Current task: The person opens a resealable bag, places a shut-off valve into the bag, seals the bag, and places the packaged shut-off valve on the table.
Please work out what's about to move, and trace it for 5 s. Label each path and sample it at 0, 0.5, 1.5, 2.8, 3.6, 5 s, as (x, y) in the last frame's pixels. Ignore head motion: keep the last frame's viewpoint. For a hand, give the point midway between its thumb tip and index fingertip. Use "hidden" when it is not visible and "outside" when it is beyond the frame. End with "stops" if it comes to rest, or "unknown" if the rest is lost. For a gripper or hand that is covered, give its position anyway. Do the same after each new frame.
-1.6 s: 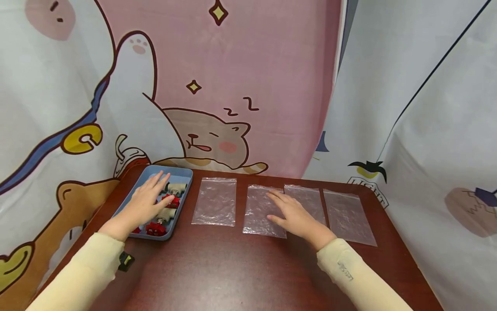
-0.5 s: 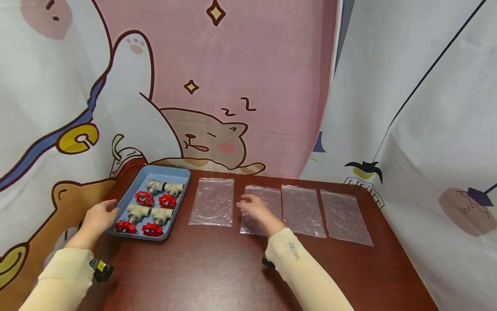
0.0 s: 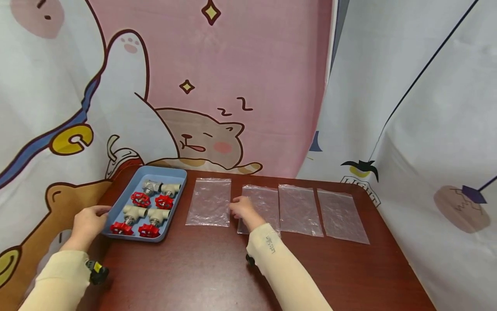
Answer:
clear resealable plastic bag: (210, 202) (210, 202) (209, 200) (222, 195) (239, 205) (247, 231)
left hand: (111, 212) (111, 213) (112, 213) (112, 213) (125, 197) (227, 219)
right hand: (236, 205) (233, 206) (233, 202) (245, 201) (265, 211) (269, 216)

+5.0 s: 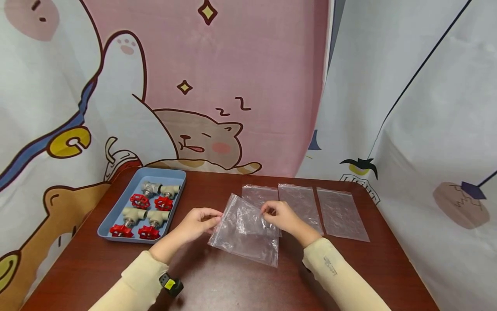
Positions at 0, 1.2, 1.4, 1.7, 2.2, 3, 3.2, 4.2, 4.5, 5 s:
clear resealable plastic bag: (247, 232) (252, 230) (252, 230) (247, 223) (250, 228) (241, 231) (240, 228) (241, 224) (241, 222) (241, 218)
left hand: (227, 220) (240, 227) (238, 225) (224, 223) (235, 216) (231, 212) (228, 210) (241, 216) (241, 213) (227, 207)
right hand: (269, 216) (241, 223) (246, 223) (261, 221) (254, 230) (245, 242) (254, 239) (256, 226) stops

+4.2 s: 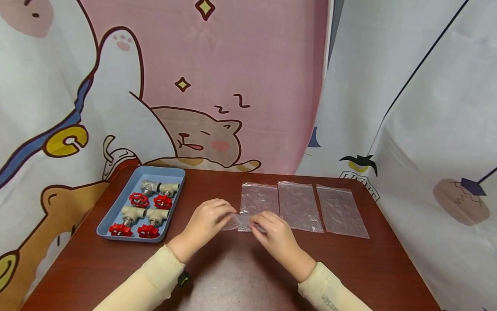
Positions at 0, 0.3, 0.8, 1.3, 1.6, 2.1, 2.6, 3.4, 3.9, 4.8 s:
clear resealable plastic bag: (241, 222) (240, 220) (241, 216) (238, 216) (238, 216) (238, 216) (238, 216) (239, 215) (238, 215) (240, 212)
beige shut-off valve with red handwheel: (153, 222) (153, 222) (153, 222) (153, 222) (153, 222) (154, 221) (154, 212) (165, 193) (180, 199) (204, 195)
left hand: (241, 214) (240, 211) (227, 206) (165, 203) (157, 214) (156, 214) (159, 216) (170, 188) (182, 191) (206, 196)
right hand: (256, 224) (255, 223) (258, 221) (259, 221) (259, 221) (259, 221) (259, 222) (259, 221) (259, 221) (258, 214)

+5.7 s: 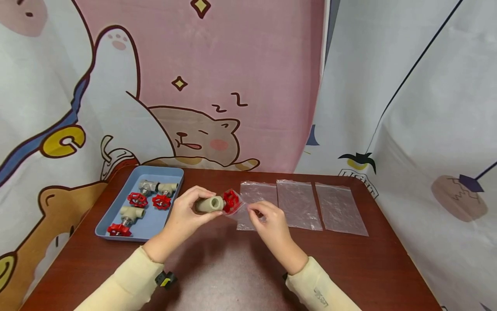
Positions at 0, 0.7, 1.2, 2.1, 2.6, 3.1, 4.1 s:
clear resealable plastic bag: (242, 211) (253, 211) (253, 211) (259, 212) (259, 210) (261, 200) (259, 205)
beige shut-off valve with red handwheel: (217, 204) (221, 211) (222, 211) (227, 218) (236, 217) stops
left hand: (224, 207) (230, 214) (230, 213) (239, 220) (244, 215) (246, 217) (243, 212)
right hand: (254, 210) (248, 210) (244, 210) (240, 209) (249, 200) stops

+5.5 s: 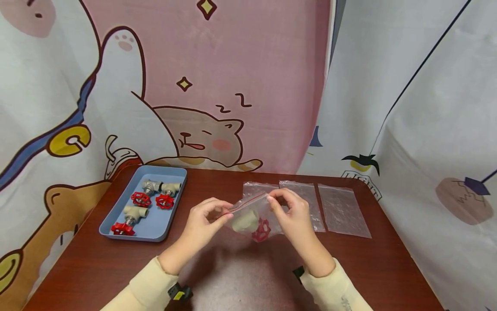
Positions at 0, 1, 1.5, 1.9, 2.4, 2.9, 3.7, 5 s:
clear resealable plastic bag: (257, 217) (257, 228) (261, 234) stops
beige shut-off valve with red handwheel: (252, 225) (254, 234) (256, 241) stops
left hand: (238, 212) (239, 213) (260, 219) (261, 219) (262, 219) (262, 219) (262, 218) (255, 217)
right hand: (273, 199) (269, 210) (265, 217) (264, 219) (265, 219) (265, 219) (264, 219) (277, 214)

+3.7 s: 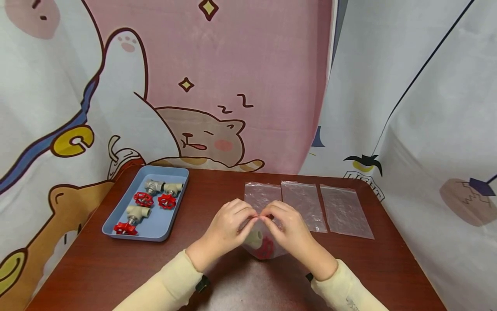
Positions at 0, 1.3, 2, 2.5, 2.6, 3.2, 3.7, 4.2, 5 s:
clear resealable plastic bag: (263, 236) (264, 235) (265, 230) (265, 227) (265, 227) (267, 224) (314, 205) (301, 214) (267, 211)
beige shut-off valve with red handwheel: (259, 243) (259, 241) (258, 237) (258, 234) (258, 234) (260, 233) (313, 209) (299, 223) (270, 219)
left hand: (263, 218) (257, 217) (251, 214) (247, 213) (246, 213) (234, 211) (218, 205) (200, 204) (123, 208)
right hand: (265, 219) (278, 214) (283, 209) (288, 207) (289, 207) (297, 203) (329, 182) (315, 190) (283, 188)

